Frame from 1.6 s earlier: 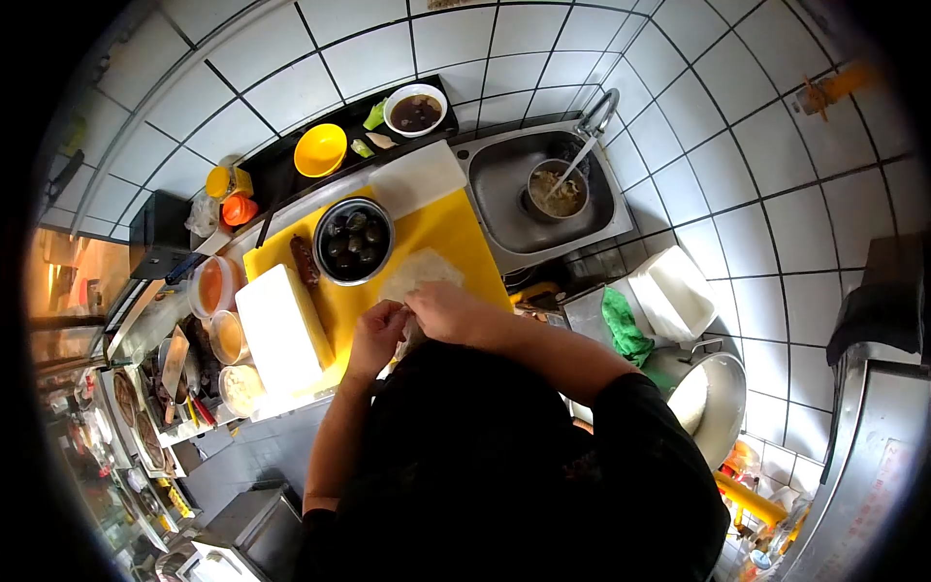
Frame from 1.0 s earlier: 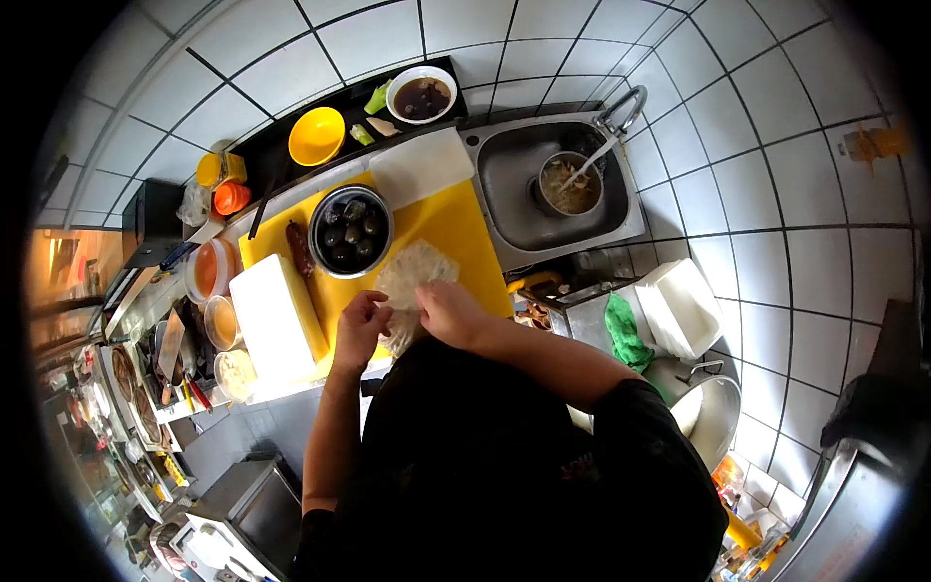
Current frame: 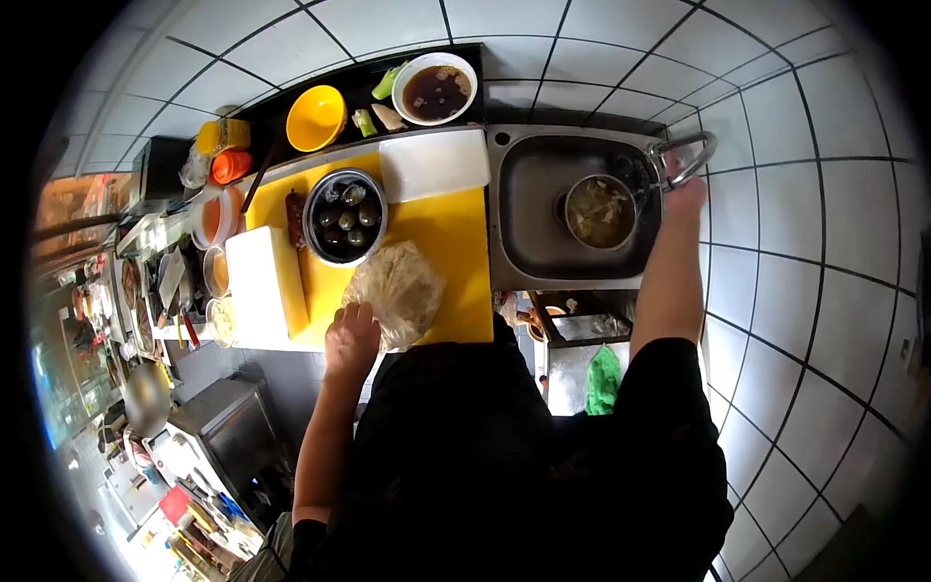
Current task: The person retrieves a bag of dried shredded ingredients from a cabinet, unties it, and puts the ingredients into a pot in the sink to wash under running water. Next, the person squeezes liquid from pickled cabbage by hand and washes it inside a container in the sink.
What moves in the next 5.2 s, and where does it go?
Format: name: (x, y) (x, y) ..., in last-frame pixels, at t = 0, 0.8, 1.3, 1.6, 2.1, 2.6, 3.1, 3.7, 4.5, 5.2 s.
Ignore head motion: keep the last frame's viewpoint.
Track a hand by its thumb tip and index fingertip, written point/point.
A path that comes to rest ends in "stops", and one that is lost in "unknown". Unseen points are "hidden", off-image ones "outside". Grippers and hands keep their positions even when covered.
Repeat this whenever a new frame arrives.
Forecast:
clear plastic bag of dried shreds: (394, 292) (397, 307) (398, 433) (401, 437) (427, 389) (449, 331) hidden hidden hidden hidden
stack of empty white plastic tubs: (669, 385) (669, 385) (669, 385) (669, 385) (669, 385) (669, 385) (669, 385) (669, 385) (682, 377) (426, 307)
left hand: (373, 325)/(368, 311) (371, 324)/(363, 320) (374, 433)/(366, 423) (391, 431)/(382, 423) (412, 390)/(419, 387) (428, 344)/(440, 332) (444, 270)/(443, 257) (391, 428)/(404, 412) (321, 363)/(321, 346) (309, 411)/(283, 351)
right hand: (685, 167)/(676, 158) (521, 320)/(535, 312) (448, 466)/(455, 462) (422, 482)/(428, 477) (408, 463)/(410, 460) (401, 443)/(402, 440) (402, 451)/(400, 449) (447, 438)/(449, 431) (675, 369)/(668, 357) (428, 369)/(430, 347)

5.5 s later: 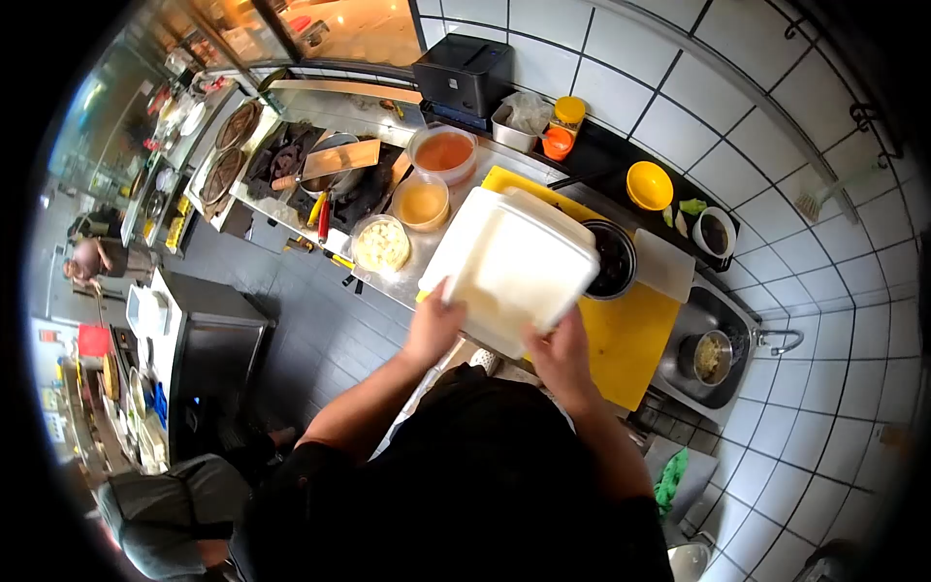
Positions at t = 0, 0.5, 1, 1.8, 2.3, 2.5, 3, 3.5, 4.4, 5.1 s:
steel bowl of pale shreds: (708, 358) (708, 358) (708, 358) (708, 358) (706, 357) (709, 353) (741, 400) (715, 484) (724, 480) (724, 480)
steel bowl of dark round items: (610, 259) (610, 259) (610, 259) (610, 259) (610, 259) (610, 259) (610, 259) (610, 259) (600, 260) (670, 336)
stack of empty white plastic tubs: (512, 271) (409, 172) stops
left hand: (462, 305)/(461, 279) (376, 207)/(384, 200) (366, 205)/(348, 191) (523, 300)/(529, 272) (552, 354)/(563, 332) (566, 349)/(573, 331) (584, 326)/(596, 316) (571, 313)/(584, 304) (575, 284)/(568, 272) (651, 335)/(647, 316)
right hand: (525, 325)/(548, 286) (524, 344)/(546, 315) (599, 391)/(614, 386) (701, 430)/(714, 434) (682, 390)/(690, 390) (700, 376)/(697, 379) (725, 422)/(723, 420) (698, 492)/(690, 492) (687, 391)/(692, 390) (679, 365)/(675, 360)

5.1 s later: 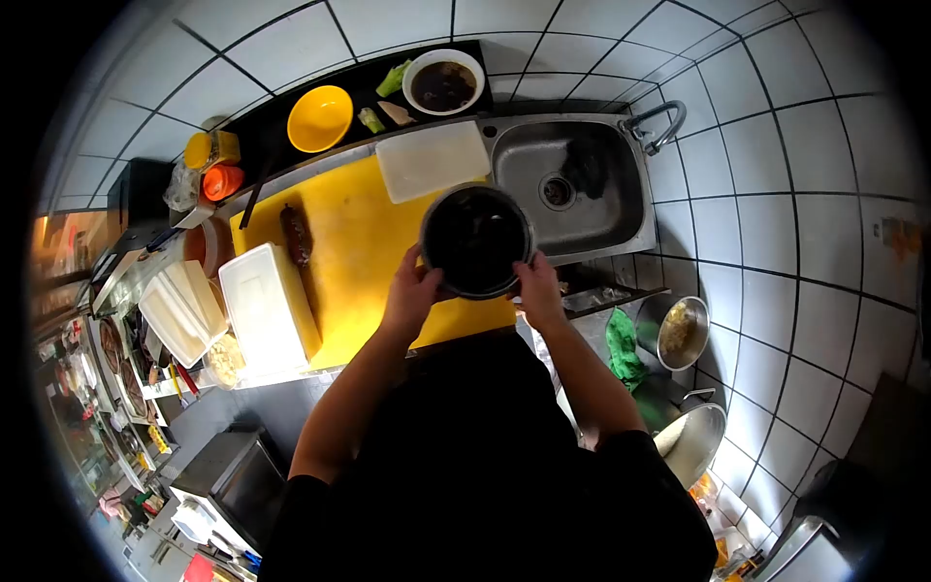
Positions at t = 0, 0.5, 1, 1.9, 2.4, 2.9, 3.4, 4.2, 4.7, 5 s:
steel bowl of dark round items: (476, 242) (554, 184) (568, 178) stops
left hand: (439, 270)/(428, 246) (395, 323)/(381, 310) (419, 327)/(407, 314) (415, 342)/(408, 331) (410, 349)/(401, 335) (393, 360)/(387, 348) (371, 367)/(366, 354) (390, 359)/(385, 347) (397, 355)/(393, 342) (397, 355)/(391, 341)
right hand: (514, 261)/(510, 255) (564, 207)/(564, 205) (564, 197)/(558, 197) (629, 135)/(638, 135) (604, 153)/(598, 153) (545, 197)/(570, 173) (419, 340)/(411, 302) (618, 145)/(617, 142) (617, 141)/(611, 146) (585, 158)/(582, 157)

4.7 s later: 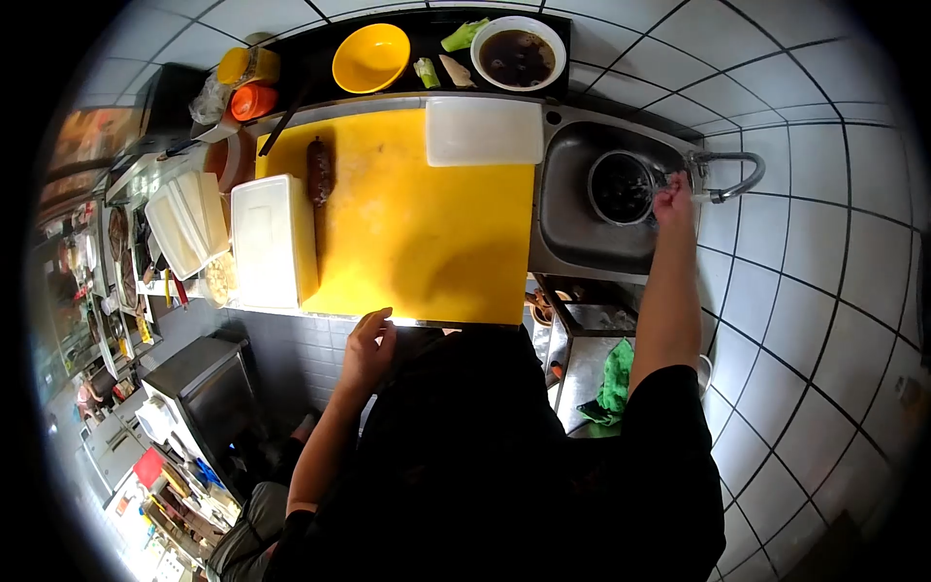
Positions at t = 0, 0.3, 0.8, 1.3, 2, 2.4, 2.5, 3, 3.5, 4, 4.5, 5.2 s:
translucent rectangular lid: (484, 131) (484, 131) (485, 130) (499, 182) (330, 270) hidden hidden hidden hidden hidden hidden hidden
white rectangular container lid: (265, 242) (265, 242) (265, 242) (265, 242) (265, 242) (265, 242) (265, 242) (265, 242) (265, 242) (265, 242) (268, 243) (269, 223)
yellow cutting board: (400, 214) (400, 214) (400, 214) (400, 214) (400, 214) (400, 214) (400, 214) (400, 214) (400, 214) (400, 214) (393, 207) (395, 186)
left hand: (390, 327)/(389, 312) (390, 326)/(388, 311) (386, 331)/(383, 314) (370, 328)/(368, 311) (308, 332)/(302, 305) unknown
right hand: (682, 171)/(675, 174) (644, 177)/(641, 175) (539, 140)/(542, 142) (547, 209)/(547, 204) (428, 285)/(425, 265) (551, 302)/(555, 278) (594, 298)/(598, 276) (550, 278)/(550, 265) (365, 293)/(374, 284) (349, 302)/(365, 287) (432, 330)/(435, 297) (440, 307)/(440, 273)

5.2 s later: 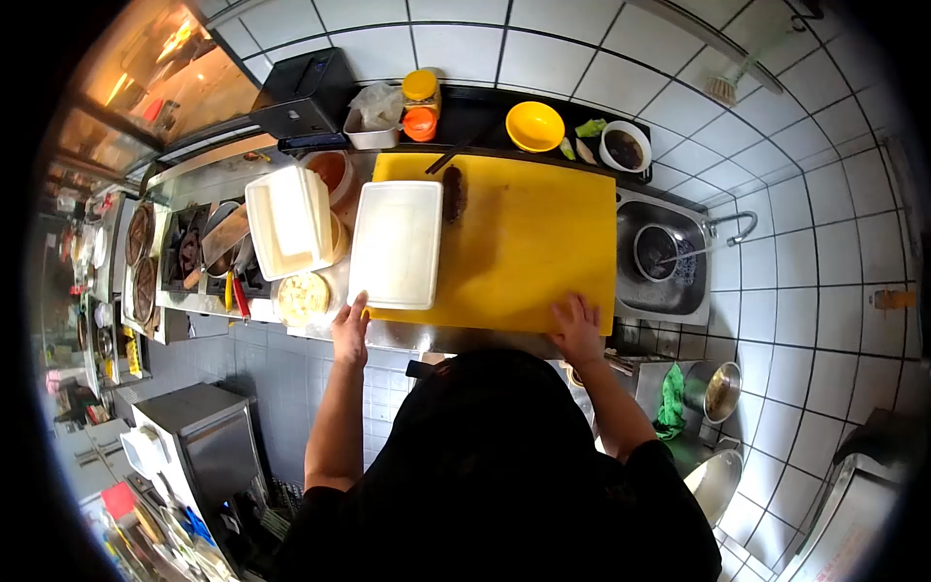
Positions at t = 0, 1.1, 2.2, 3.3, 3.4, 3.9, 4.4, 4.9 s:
white rectangular container lid: (396, 244) (399, 243) (717, 380) stops
yellow cutting board: (492, 242) (509, 236) stops
left hand: (361, 298)/(363, 296) (348, 304)/(357, 298) (579, 357)/(594, 334) (538, 322)/(545, 277) (541, 323)/(546, 277) (546, 319)/(546, 272) (627, 283)/(628, 259) (633, 256)/(627, 251)
right hand: (550, 336)/(555, 304) (548, 336)/(564, 314) (700, 395)/(700, 393) (708, 274)/(703, 269) (718, 254)/(713, 248) (654, 257)/(668, 240) stops

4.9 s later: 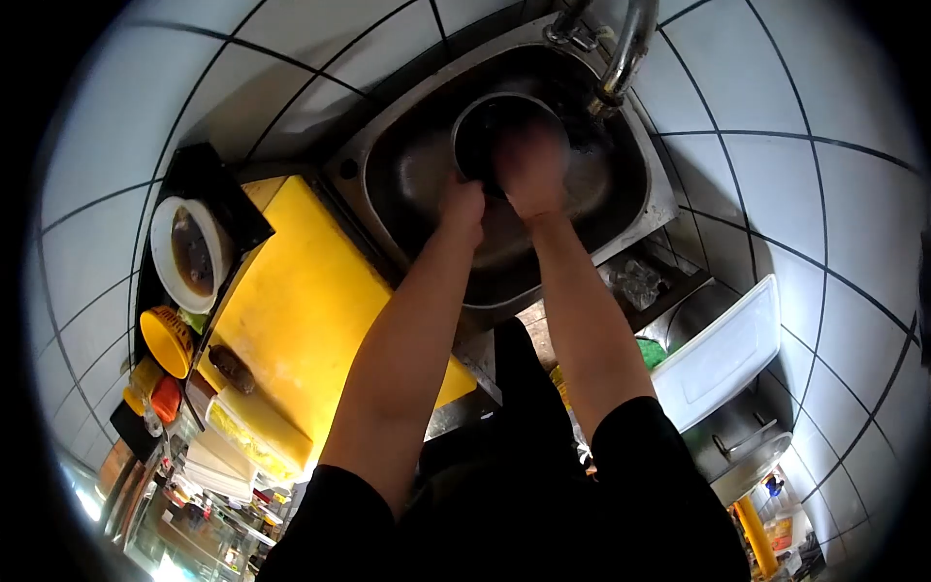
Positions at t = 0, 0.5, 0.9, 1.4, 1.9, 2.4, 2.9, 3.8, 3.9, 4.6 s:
steel bowl of dark round items: (508, 144) (510, 151) (508, 159) (510, 186) (503, 212) (372, 388) (293, 533) (341, 555) (378, 550) (754, 361)
left hand: (478, 180)/(470, 170) (480, 185)/(474, 158) (484, 215)/(468, 155) (528, 258)/(508, 190) (516, 291)/(496, 217) (352, 454)/(311, 396) (312, 544)/(294, 529) (325, 554)/(310, 532) (352, 562)/(341, 541) (354, 510)/(346, 483)
right hand: (496, 156)/(503, 124) (479, 147)/(501, 110) (490, 159)/(518, 124) (457, 216)/(492, 174) (452, 259)/(458, 218) (343, 418)/(333, 365) (253, 531)/(220, 515) (384, 565)/(385, 545) (421, 550)/(424, 532) (732, 406)/(725, 397)

